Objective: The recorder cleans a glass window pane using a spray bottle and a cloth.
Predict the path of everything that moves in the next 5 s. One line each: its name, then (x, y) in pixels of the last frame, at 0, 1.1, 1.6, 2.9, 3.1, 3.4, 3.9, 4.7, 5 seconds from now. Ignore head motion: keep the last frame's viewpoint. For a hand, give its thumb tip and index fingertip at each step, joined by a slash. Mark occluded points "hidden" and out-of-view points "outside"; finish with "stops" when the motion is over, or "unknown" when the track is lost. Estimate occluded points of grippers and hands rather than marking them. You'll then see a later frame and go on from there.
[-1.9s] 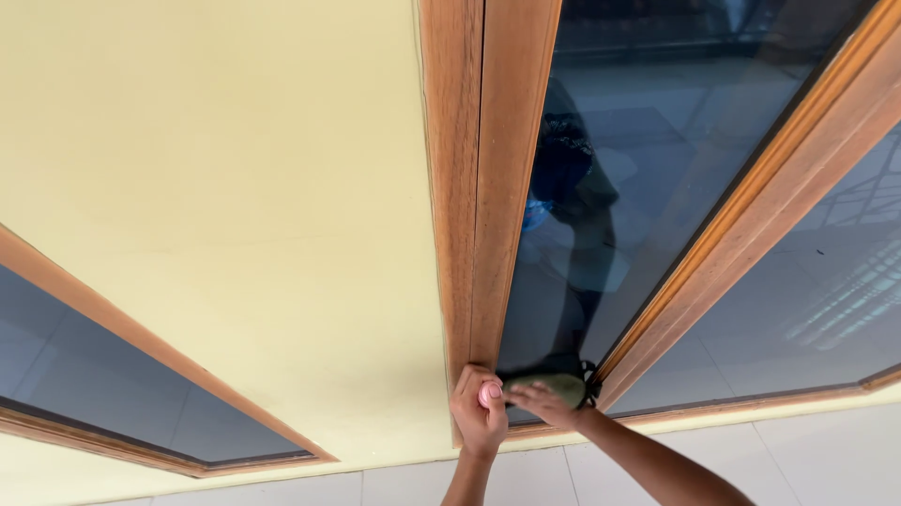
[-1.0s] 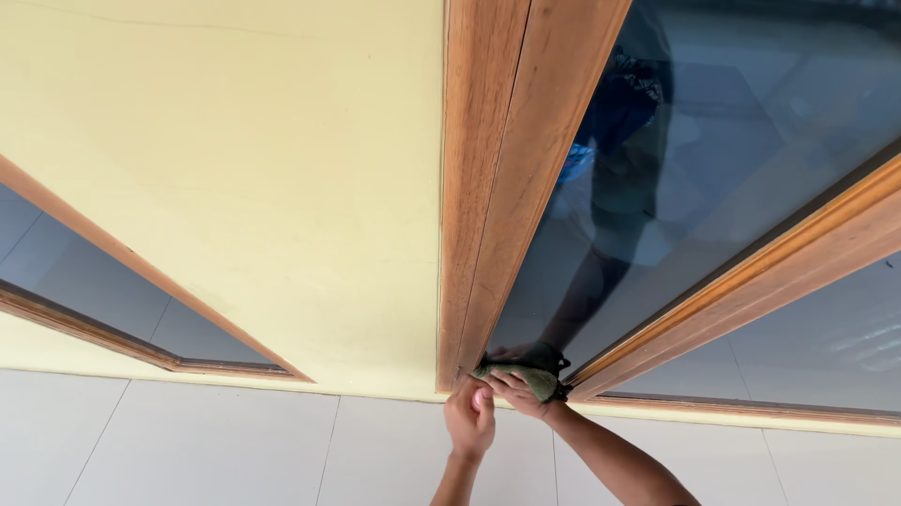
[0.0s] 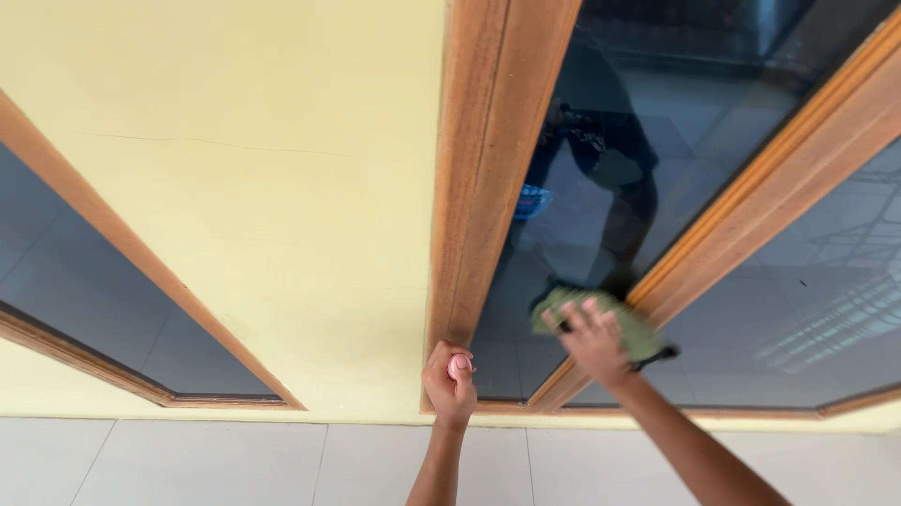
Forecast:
small pink-topped spray bottle: (459, 368) (552, 246) (634, 201) (658, 224) (671, 218) (662, 223) (652, 210) (716, 170) outside
olive green cloth with black trim: (602, 326) (688, 168) (831, 44) (746, 221) (751, 210) (716, 226) (765, 218) (690, 320) (699, 321)
left hand: (463, 351)/(469, 362) (580, 228)/(564, 243) (665, 171)/(643, 192) (681, 193)/(668, 222) (700, 189)/(678, 217) (693, 197)/(672, 222) (687, 177)/(666, 200) (769, 125)/(723, 157) outside
right hand: (565, 330)/(552, 315) (627, 198)/(623, 145) (736, 91)/outside (692, 219)/(708, 175) (699, 211)/(712, 168) (670, 225)/(672, 189) (713, 209)/(740, 165) (724, 309)/(737, 294) (724, 307)/(737, 292)

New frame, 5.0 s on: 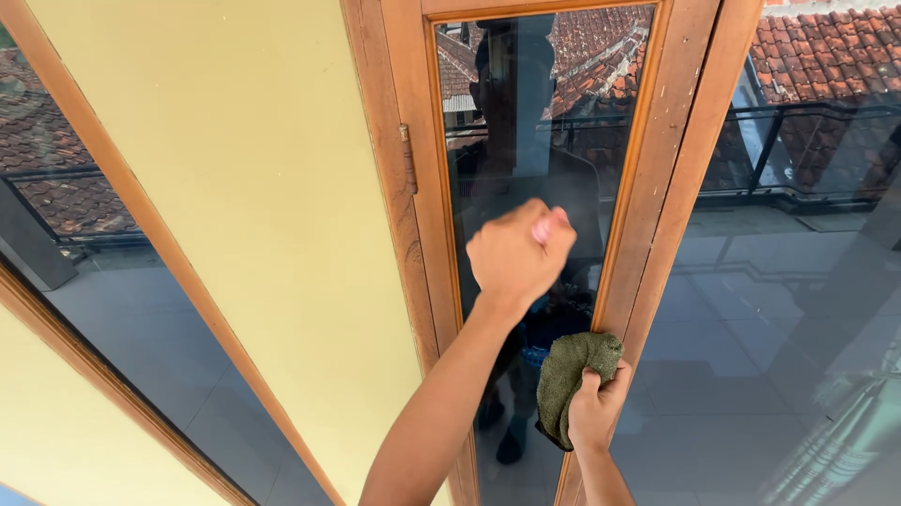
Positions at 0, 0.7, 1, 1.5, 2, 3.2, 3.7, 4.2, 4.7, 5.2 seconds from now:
small pink-topped spray bottle: (545, 231) (507, 218) (481, 277) (473, 322) (466, 323) (531, 185) (509, 298) (507, 295) (457, 278) (479, 330)
olive green cloth with black trim: (577, 382) (703, 287) (640, 93) (569, 330) (570, 320) (709, 72) (601, 363) (640, 225) (557, 125) (542, 372)
left hand: (553, 207)/(537, 222) (520, 192)/(521, 218) (493, 252)/(506, 273) (480, 302)/(493, 317) (472, 305)/(483, 318) (554, 155)/(544, 185) (527, 278)/(526, 294) (524, 278)/(528, 297) (469, 255)/(482, 273) (486, 315)/(493, 328)
right hand: (594, 370)/(602, 357) (682, 291)/(722, 266) (609, 127)/(617, 58) (554, 340)/(552, 327) (542, 339)/(531, 319) (661, 60)/(703, 18) (571, 365)/(597, 340) (601, 220)/(650, 184) (518, 160)/(520, 118) (507, 386)/(510, 374)

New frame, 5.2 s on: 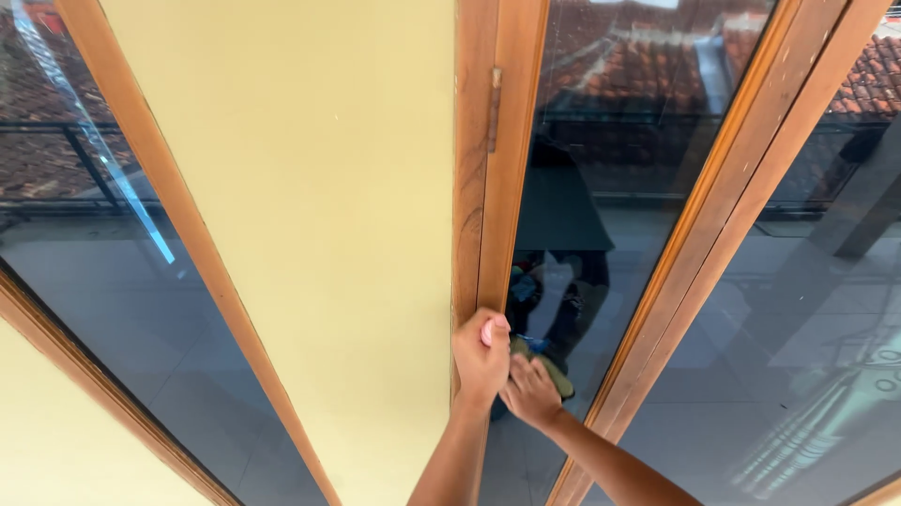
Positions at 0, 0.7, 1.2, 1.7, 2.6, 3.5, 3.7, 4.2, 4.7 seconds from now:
small pink-topped spray bottle: (490, 333) (467, 352) (482, 390) (489, 364) (495, 333) (705, 436) (778, 441) (824, 425) (799, 440)
olive green cloth with black trim: (538, 371) (579, 225) (537, 438) (566, 289) (538, 301) (795, 487) (822, 471) (874, 444) (844, 464)
left hand: (498, 318)/(505, 331) (484, 337)/(485, 350) (498, 376)/(494, 382) (506, 349)/(502, 357) (483, 311)/(504, 325) (739, 435)/(723, 449) (823, 448)/(794, 453) (867, 435)/(841, 432) (842, 447)/(812, 445)
right hand: (503, 385)/(506, 373) (558, 255)/(562, 211) (521, 449)/(499, 434) (550, 308)/(549, 276) (523, 315)/(514, 294) (851, 464)/(783, 440) (844, 448)/(820, 438) (897, 426)/(867, 414) (860, 431)/(829, 419)

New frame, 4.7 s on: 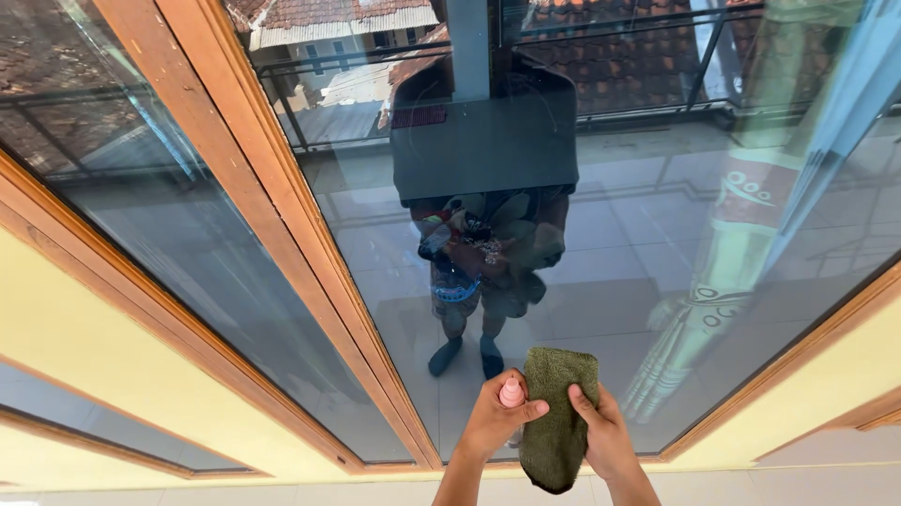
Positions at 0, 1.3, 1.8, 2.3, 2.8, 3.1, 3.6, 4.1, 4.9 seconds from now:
small pink-topped spray bottle: (512, 395) (510, 379) (389, 258) (297, 50) (525, 32) (689, 11) outside outside outside
olive green cloth with black trim: (558, 416) (570, 366) (588, 343) (658, 280) (682, 326) (786, 316) (889, 272) outside outside
left hand: (547, 402)/(524, 400) (530, 378)/(529, 381) (375, 230)/(401, 271) outside/(335, 52) outside/(541, 42) outside/(691, 20) outside outside outside
right hand: (579, 386)/(564, 374) (618, 376)/(580, 348) (631, 364)/(606, 322) (654, 320)/(669, 262) (735, 361)/(717, 303) (825, 351)/(820, 291) outside outside outside

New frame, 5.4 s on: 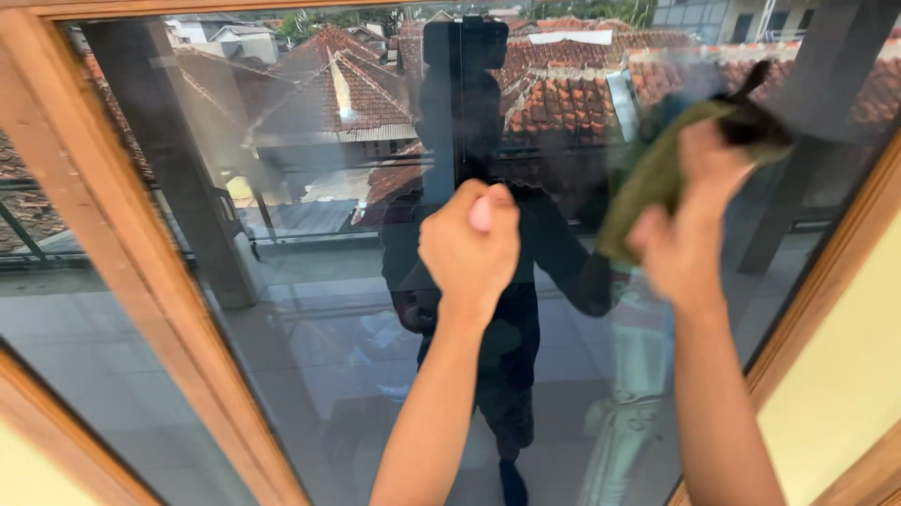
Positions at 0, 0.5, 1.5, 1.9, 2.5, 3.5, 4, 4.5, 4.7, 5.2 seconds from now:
small pink-topped spray bottle: (483, 214) (234, 286) (109, 213) (153, 193) (311, 195) (521, 196) (653, 153) (663, 193) (676, 223) (670, 259)
olive green cloth with black trim: (687, 166) (325, 234) (230, 138) (271, 128) (523, 124) (842, 91) (837, 63) (851, 78) (771, 238) (772, 241)
left hand: (505, 187)/(497, 205) (239, 271)/(262, 279) (98, 169)/(159, 209) (147, 160)/(201, 193) (315, 157)/(330, 193) (545, 149)/(546, 187) (687, 109)/(669, 148) (697, 159)/(664, 198) (699, 196)/(679, 223) (693, 232)/(679, 262)
right hand: (624, 225)/(691, 139) (319, 268)/(290, 214) (208, 189)/(164, 126) (257, 177)/(213, 109) (482, 133)/(480, 62) (762, 107)/(803, 32) (770, 88)/(815, 9) (769, 119)/(826, 40) (717, 239)/(759, 189) (722, 246)/(757, 193)

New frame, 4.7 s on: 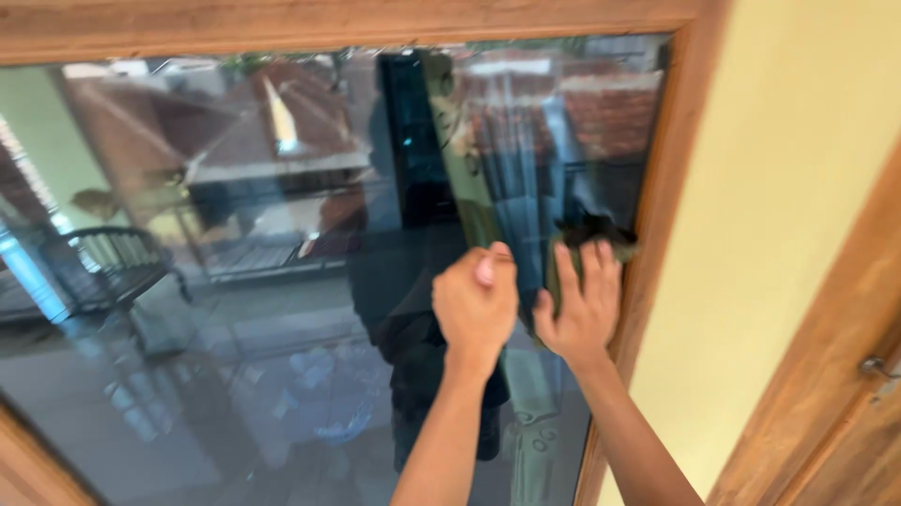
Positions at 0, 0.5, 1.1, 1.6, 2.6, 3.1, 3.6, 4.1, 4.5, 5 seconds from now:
small pink-topped spray bottle: (487, 270) (491, 302) (436, 314) (373, 336) (351, 326) (282, 354) (150, 376) (140, 393) (90, 379) outside
olive green cloth with black trim: (586, 274) (591, 276) (518, 305) (479, 200) (573, 190) (434, 324) (289, 354) (311, 359) (214, 251) (119, 230)
left hand: (499, 246)/(495, 268) (505, 276)/(504, 303) (448, 287)/(456, 312) (375, 309)/(398, 340) (356, 299)/(373, 324) (288, 325)/(305, 348) (151, 355)/(181, 383) (137, 382)/(161, 384) (93, 366)/(113, 373) outside/(19, 378)
right hand: (547, 276)/(568, 232) (556, 282)/(572, 234) (496, 318)/(465, 281) (455, 235)/(438, 187) (518, 212)/(540, 156) (416, 346)/(383, 325) (283, 375)/(243, 348) (307, 367)/(290, 334) (194, 289)/(186, 239) (89, 264)/(76, 203)

